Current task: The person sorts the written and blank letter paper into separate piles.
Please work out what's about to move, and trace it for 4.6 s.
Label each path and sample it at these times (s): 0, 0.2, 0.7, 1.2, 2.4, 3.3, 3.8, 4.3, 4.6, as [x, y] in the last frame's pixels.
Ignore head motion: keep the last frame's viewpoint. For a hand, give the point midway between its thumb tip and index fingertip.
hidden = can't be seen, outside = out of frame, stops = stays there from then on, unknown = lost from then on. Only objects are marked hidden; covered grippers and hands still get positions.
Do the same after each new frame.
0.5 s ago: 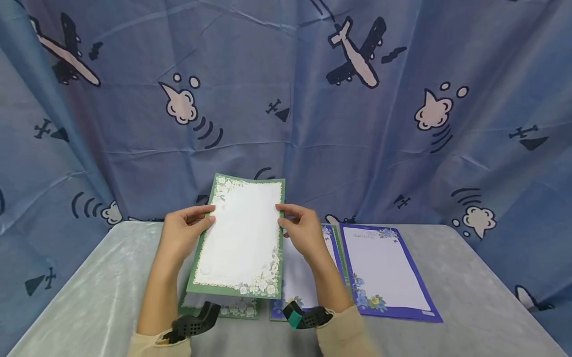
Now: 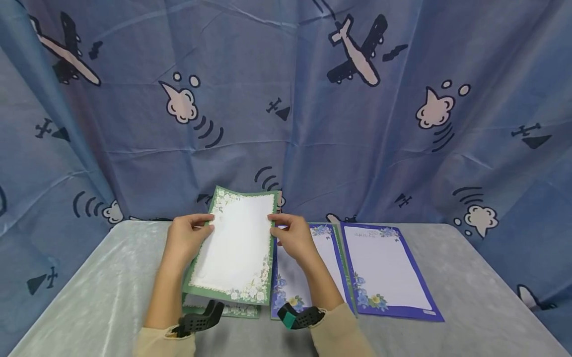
green floral letter paper: [236, 245] [234, 248] [232, 256] [232, 262] [230, 265] stops
left hand: [223, 221] [223, 225] [223, 232] [222, 241] [222, 248] [223, 250] [234, 233] [272, 244] [283, 249]
right hand: [279, 222] [277, 226] [273, 237] [272, 244] [266, 243] [264, 242] [268, 232] [305, 236] [332, 238]

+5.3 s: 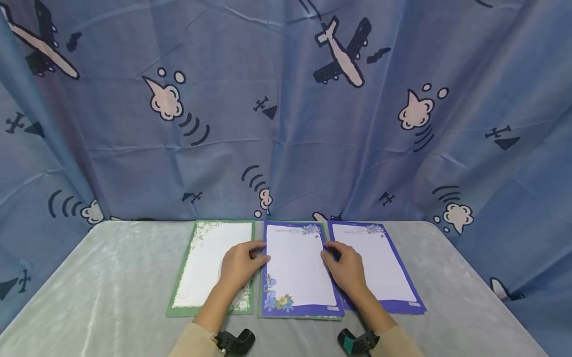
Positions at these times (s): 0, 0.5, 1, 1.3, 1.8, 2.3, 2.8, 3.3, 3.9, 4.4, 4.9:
purple floral letter paper: [299, 268] [298, 267] [297, 264] [297, 263] [297, 260] [302, 261] [302, 270] [306, 265] [347, 232] [367, 226] [374, 234]
left hand: [277, 249] [277, 253] [276, 253] [274, 250] [277, 247] [286, 245] [293, 256] [298, 253] [327, 220] [345, 216] [351, 226]
right hand: [333, 247] [333, 248] [333, 248] [332, 249] [338, 242] [335, 236] [328, 245] [334, 244] [379, 214] [399, 209] [405, 216]

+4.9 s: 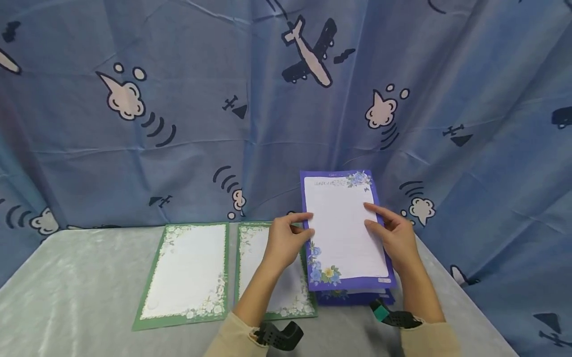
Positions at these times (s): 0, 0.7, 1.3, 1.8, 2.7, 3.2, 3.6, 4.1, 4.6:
purple floral letter paper: [344, 230] [343, 247] [341, 257] stops
left hand: [322, 223] [322, 242] [321, 253] [321, 254] [323, 249] [316, 244] [264, 248] [251, 253] [252, 256]
right hand: [374, 211] [369, 228] [366, 238] [366, 243] [366, 242] [328, 237] [309, 248] stops

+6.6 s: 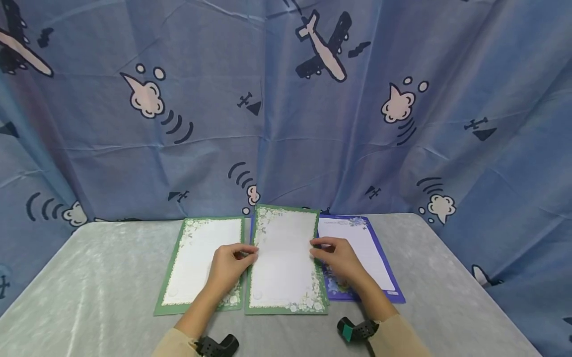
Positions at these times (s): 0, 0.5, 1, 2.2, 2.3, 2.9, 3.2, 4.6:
green floral letter paper: [285, 259] [287, 255] [285, 253] [216, 214] [211, 212] [205, 225] [203, 230] [204, 261]
left hand: [268, 253] [267, 244] [269, 238] [197, 197] [193, 196] [189, 208] [190, 213] [196, 247]
right hand: [321, 247] [315, 240] [315, 236] [253, 196] [250, 196] [249, 209] [248, 214] [243, 247]

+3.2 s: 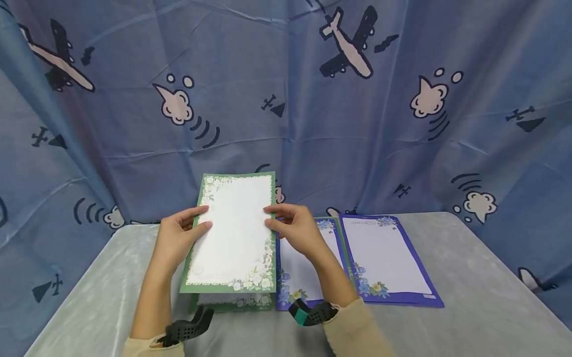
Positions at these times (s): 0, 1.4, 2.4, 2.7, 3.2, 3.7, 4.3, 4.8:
green floral letter paper: [233, 232] [233, 262] stops
left hand: [219, 215] [225, 248] [224, 251] [220, 245] [246, 233] [295, 256] [294, 257] [296, 262]
right hand: [275, 216] [270, 248] [270, 251] [271, 242] [288, 240] [331, 251] [342, 251] [344, 252]

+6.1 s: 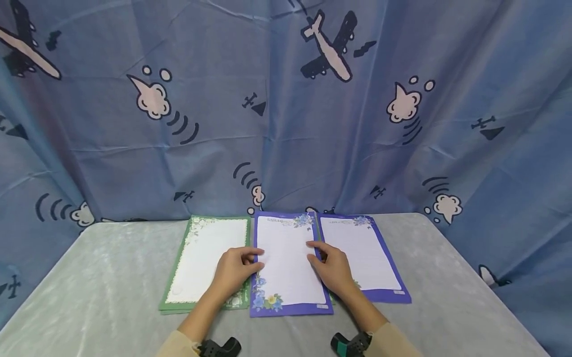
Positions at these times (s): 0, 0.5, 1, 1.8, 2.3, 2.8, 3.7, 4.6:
purple floral letter paper: [289, 262] [288, 262] [287, 263] [288, 261] [296, 252] [323, 238] [362, 233] [366, 238]
left hand: [274, 259] [273, 259] [274, 259] [274, 257] [279, 247] [304, 229] [342, 215] [343, 230]
right hand: [317, 249] [318, 248] [319, 248] [322, 244] [332, 233] [360, 218] [407, 205] [402, 216]

